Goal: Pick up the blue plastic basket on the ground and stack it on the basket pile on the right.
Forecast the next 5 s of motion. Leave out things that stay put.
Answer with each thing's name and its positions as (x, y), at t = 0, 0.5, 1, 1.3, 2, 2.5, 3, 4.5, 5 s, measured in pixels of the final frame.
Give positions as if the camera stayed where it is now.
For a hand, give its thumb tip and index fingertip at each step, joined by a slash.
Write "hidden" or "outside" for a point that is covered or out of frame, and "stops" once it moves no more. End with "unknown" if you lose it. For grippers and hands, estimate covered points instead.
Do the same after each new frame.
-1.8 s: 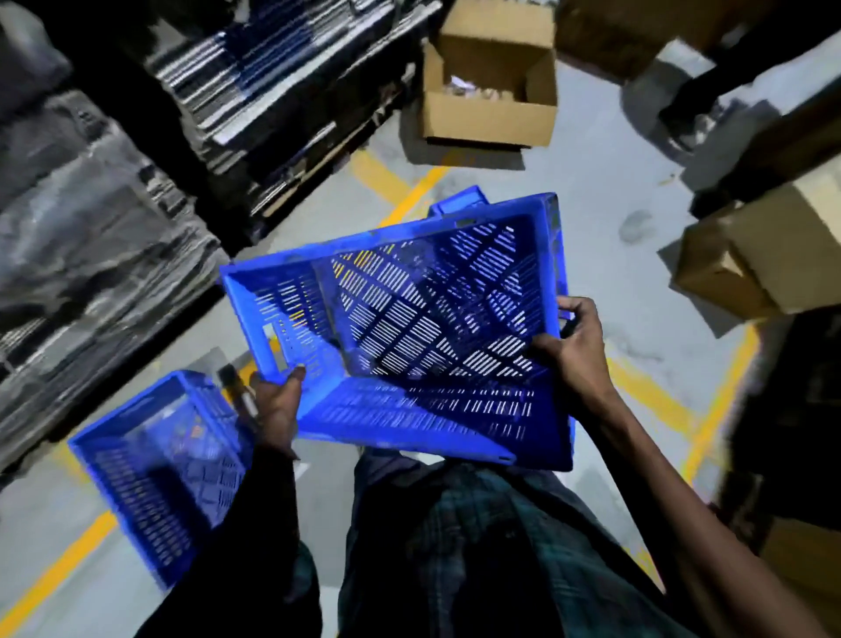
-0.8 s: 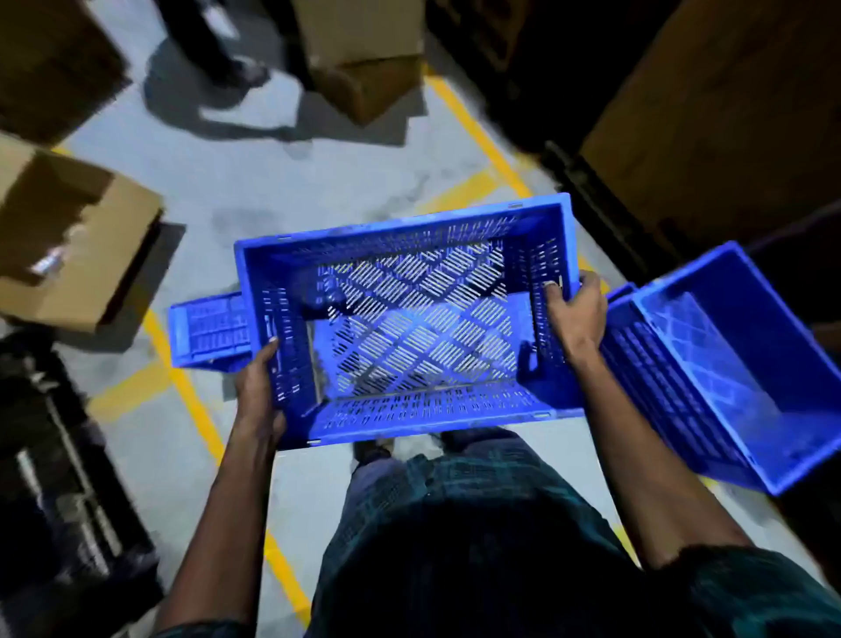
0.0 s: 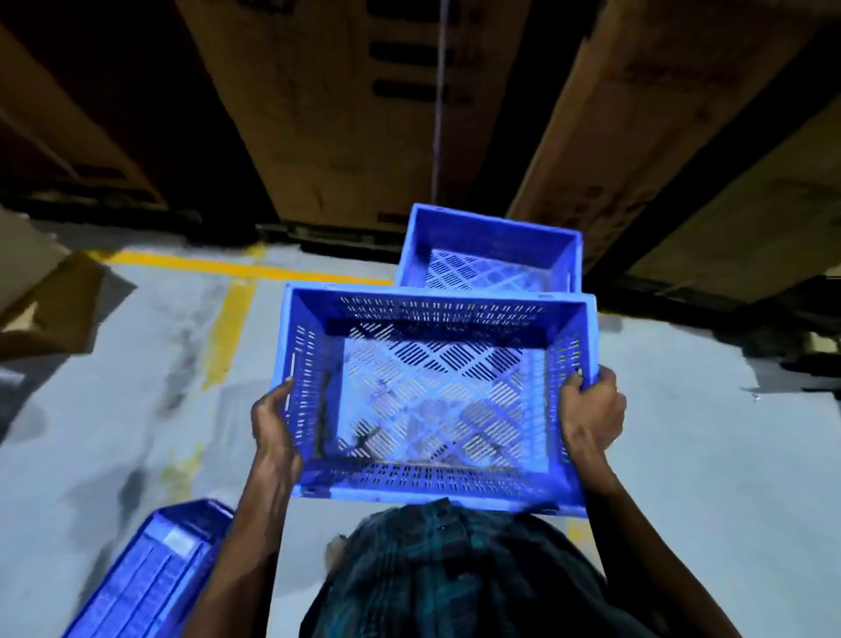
blue plastic basket: (438, 397) (481, 324) (485, 283) (485, 272) (481, 275) (486, 274) (483, 276) (500, 238) (500, 238)
left hand: (298, 382)/(321, 380) (368, 265)/(387, 262) (405, 187)/(418, 188) (422, 183)/(418, 194) (423, 212)/(408, 212) (432, 221)/(413, 218) (476, 252)/(463, 236) (301, 530)/(274, 538) outside
right hand: (585, 374)/(600, 372) (640, 305)/(655, 302) (611, 244)/(621, 239) (600, 226)/(602, 226) (609, 258)/(617, 247) (610, 252)/(628, 248) (569, 272)/(597, 255) (357, 433)/(341, 432) (180, 615)/(178, 606)

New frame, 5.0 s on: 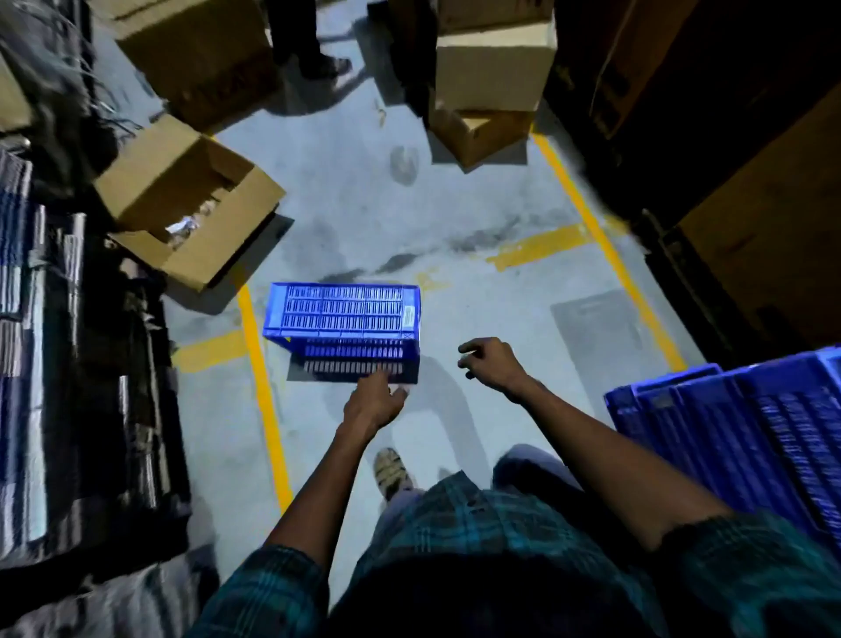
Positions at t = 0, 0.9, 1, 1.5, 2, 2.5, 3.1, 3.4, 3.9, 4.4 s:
blue plastic basket: (344, 322) (343, 307) (343, 307) (362, 315) (420, 337) (461, 376) (595, 480) (741, 524) (810, 427) outside
left hand: (404, 386)/(395, 379) (384, 322)/(386, 330) (383, 320)/(387, 326) (376, 308)/(379, 319) (401, 331)/(410, 330) (402, 370)/(419, 379) (574, 401)/(596, 461) (610, 424)/(606, 463) (632, 315)/(599, 287) (681, 265)/(672, 266)
right hand: (466, 362)/(460, 356) (427, 344)/(432, 326) (424, 346)/(431, 330) (417, 348)/(429, 330) (460, 356)/(481, 340) (475, 424)/(503, 401) (666, 524)/(685, 562) outside outside outside

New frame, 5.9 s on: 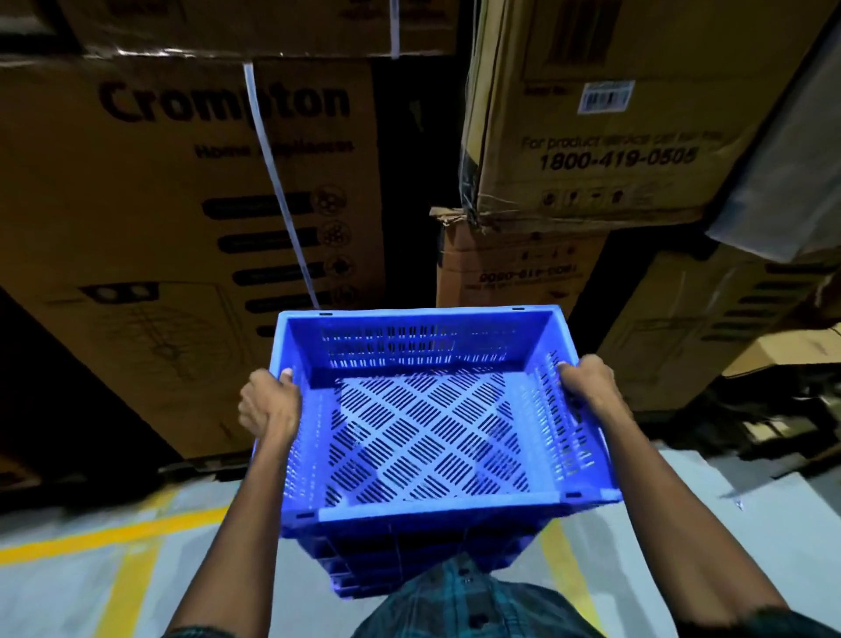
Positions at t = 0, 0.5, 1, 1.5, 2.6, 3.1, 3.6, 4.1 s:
blue plastic basket: (431, 414) (428, 401) (432, 404) (430, 398) (438, 412) (455, 618) stops
left hand: (283, 372)/(270, 385) (299, 378)/(295, 378) (302, 392)/(289, 383) (296, 382)/(291, 371) (436, 475)/(424, 450) outside outside unknown
right hand: (562, 365)/(568, 379) (552, 359)/(554, 355) (552, 391)/(558, 343) (553, 378)/(550, 341) (553, 483)/(575, 448) outside unknown

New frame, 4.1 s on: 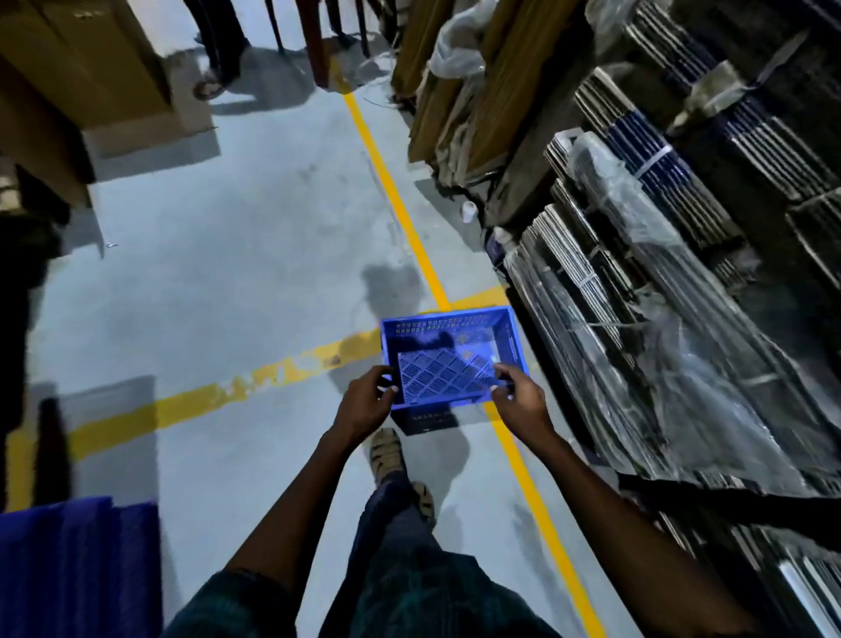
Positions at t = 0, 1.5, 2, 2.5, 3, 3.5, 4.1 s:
blue plastic basket: (451, 362) (443, 358) (414, 336) (353, 364) (310, 483) outside outside
left hand: (394, 388)/(392, 373) (385, 356)/(377, 372) (321, 345)/(325, 363) (210, 479)/(201, 498) outside outside unknown
right hand: (498, 391)/(496, 374) (498, 349)/(510, 355) (502, 333)/(513, 334) (472, 291)/(482, 292) (385, 305)/(392, 302) (74, 350)/(104, 340) outside

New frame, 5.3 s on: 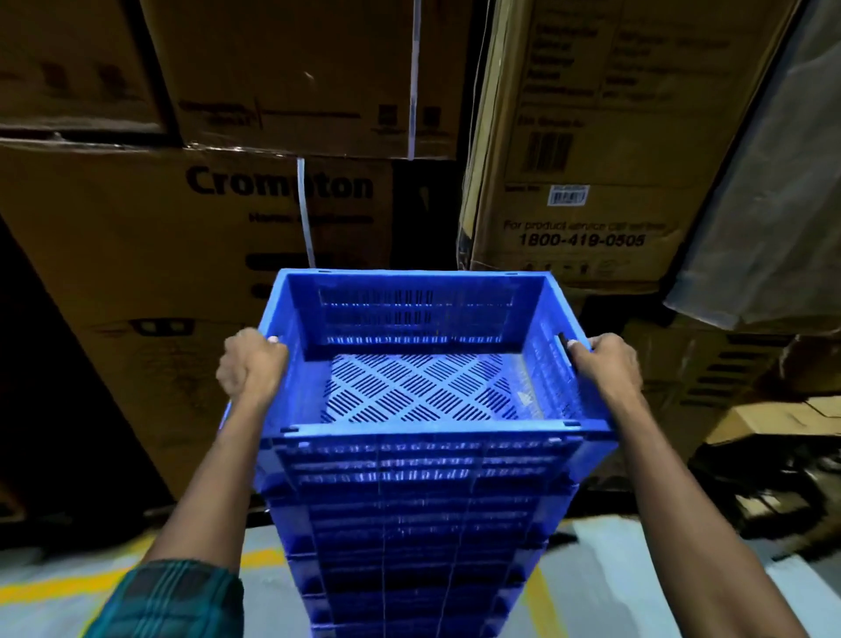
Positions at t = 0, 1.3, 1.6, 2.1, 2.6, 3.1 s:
blue plastic basket: (420, 375) (426, 377) (419, 376) (423, 382) (429, 377) (437, 382)
left hand: (272, 338)/(257, 350) (287, 339)/(280, 345) (278, 346)/(266, 350) (289, 344)/(264, 342) (421, 358)/(388, 344) (444, 417)/(407, 376)
right hand: (574, 341)/(579, 355) (555, 339)/(571, 344) (554, 349)/(573, 343) (559, 346)/(578, 344) (517, 370)/(535, 372) (519, 387)/(522, 399)

